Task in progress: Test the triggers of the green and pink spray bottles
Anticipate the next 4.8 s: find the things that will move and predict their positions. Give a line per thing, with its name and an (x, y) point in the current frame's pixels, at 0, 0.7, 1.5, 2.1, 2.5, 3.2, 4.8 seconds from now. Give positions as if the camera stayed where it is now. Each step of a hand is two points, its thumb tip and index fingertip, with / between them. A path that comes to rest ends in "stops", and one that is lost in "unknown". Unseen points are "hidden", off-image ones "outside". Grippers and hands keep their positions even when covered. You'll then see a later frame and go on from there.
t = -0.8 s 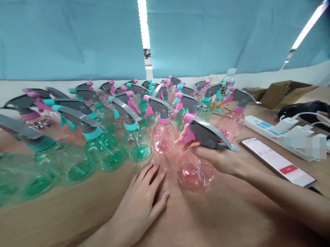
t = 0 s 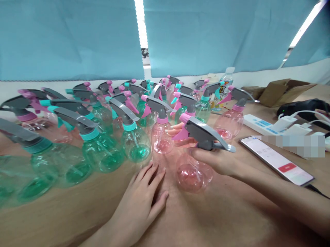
right hand: (189, 152)/(178, 137) (190, 151)/(185, 145) (190, 152)/(184, 146) (196, 151)/(201, 151) (191, 151)/(191, 150) (189, 152)/(184, 147) (190, 152)/(185, 147)

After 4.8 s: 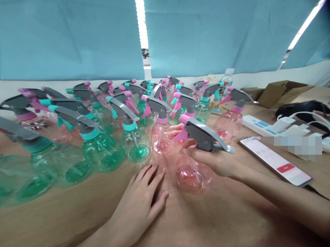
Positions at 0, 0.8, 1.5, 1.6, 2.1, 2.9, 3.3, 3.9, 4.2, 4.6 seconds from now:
pink spray bottle: (195, 164) (197, 166) (195, 166) (195, 167) (199, 167) (226, 146) (216, 125) (209, 117) stops
left hand: (166, 192)/(166, 171) (165, 191)/(166, 170) (166, 191)/(165, 170) (166, 191)/(165, 170) (165, 190)/(165, 171) (187, 191)/(188, 176) (203, 180)/(205, 167) (210, 173)/(211, 162) (221, 173)/(221, 161) (228, 167)/(228, 160)
right hand: (189, 152)/(184, 147) (194, 154)/(189, 151) (190, 153)/(183, 147) (190, 153)/(184, 147) (178, 155)/(195, 153) (222, 153)/(223, 140) (211, 124)/(218, 117) (204, 116)/(210, 107) (208, 119)/(213, 107) (250, 115)/(250, 120)

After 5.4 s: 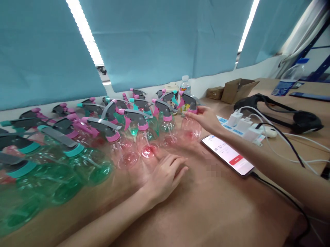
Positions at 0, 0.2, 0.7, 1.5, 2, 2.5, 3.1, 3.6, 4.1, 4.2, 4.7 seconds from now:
pink spray bottle: (191, 121) (198, 123) (178, 171) (130, 211) (129, 198) (135, 187) (137, 185) (138, 186) (136, 186) (138, 185) (130, 189)
left hand: (186, 168)/(188, 164) (183, 166)/(184, 157) (185, 198)/(168, 155) (145, 246)/(136, 185) (139, 234)/(127, 182) (134, 213)/(134, 187) (135, 213)/(138, 192) stops
right hand: (185, 113)/(189, 115) (192, 115)/(193, 115) (169, 168)/(167, 156) (89, 216)/(98, 192) (97, 193)/(103, 184) (116, 173)/(127, 172) (118, 174)/(114, 165) (117, 174)/(127, 166) (115, 175)/(123, 167) (117, 174)/(130, 168) (112, 175)/(131, 172)

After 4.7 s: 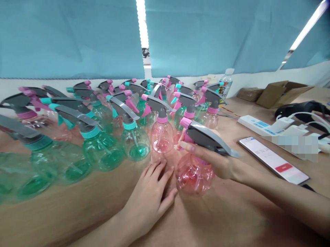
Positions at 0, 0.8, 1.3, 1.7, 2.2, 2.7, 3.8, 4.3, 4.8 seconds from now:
right hand: (184, 146)/(200, 148) (179, 150)/(183, 151) (178, 155)/(176, 152) unknown

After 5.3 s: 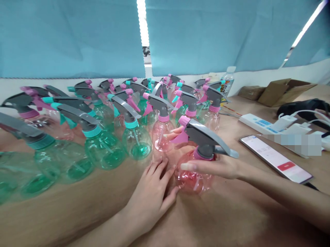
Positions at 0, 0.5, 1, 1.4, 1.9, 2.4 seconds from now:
right hand: (181, 165)/(189, 166) (191, 156)/(198, 155) (189, 156)/(185, 152) (190, 155)/(186, 152) (190, 155)/(186, 151) (195, 156)/(205, 156)

